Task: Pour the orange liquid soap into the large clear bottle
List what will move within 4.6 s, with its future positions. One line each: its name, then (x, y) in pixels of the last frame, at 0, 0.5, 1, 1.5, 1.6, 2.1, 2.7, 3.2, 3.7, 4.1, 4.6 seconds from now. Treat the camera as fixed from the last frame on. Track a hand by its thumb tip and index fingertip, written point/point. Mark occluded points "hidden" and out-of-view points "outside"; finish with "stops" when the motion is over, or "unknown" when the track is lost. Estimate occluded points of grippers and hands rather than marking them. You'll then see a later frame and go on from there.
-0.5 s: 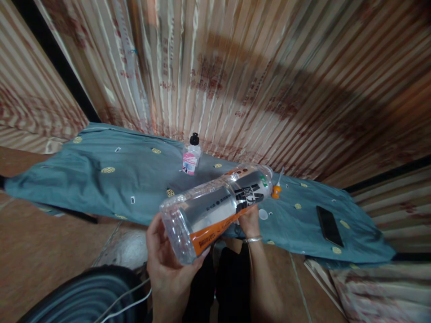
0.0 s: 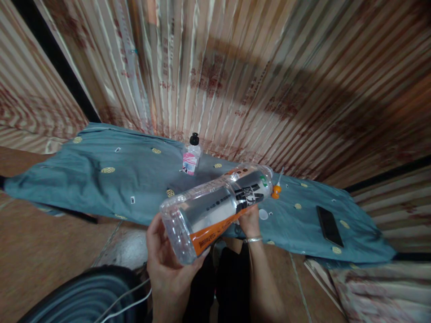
large clear bottle with orange and black label: (216, 212) (216, 212) (216, 212) (216, 210) (215, 210) (214, 211) (215, 208) (215, 204) (216, 201) (214, 203) (213, 206)
left hand: (210, 238)/(168, 209) (211, 236)/(169, 208) (210, 238)/(168, 209) (210, 238)/(168, 208) (209, 239)/(168, 209) (208, 238)/(167, 209) (207, 240)/(167, 209) (207, 240)/(168, 207) (205, 239)/(168, 208) (204, 236)/(169, 206) (201, 234)/(167, 206)

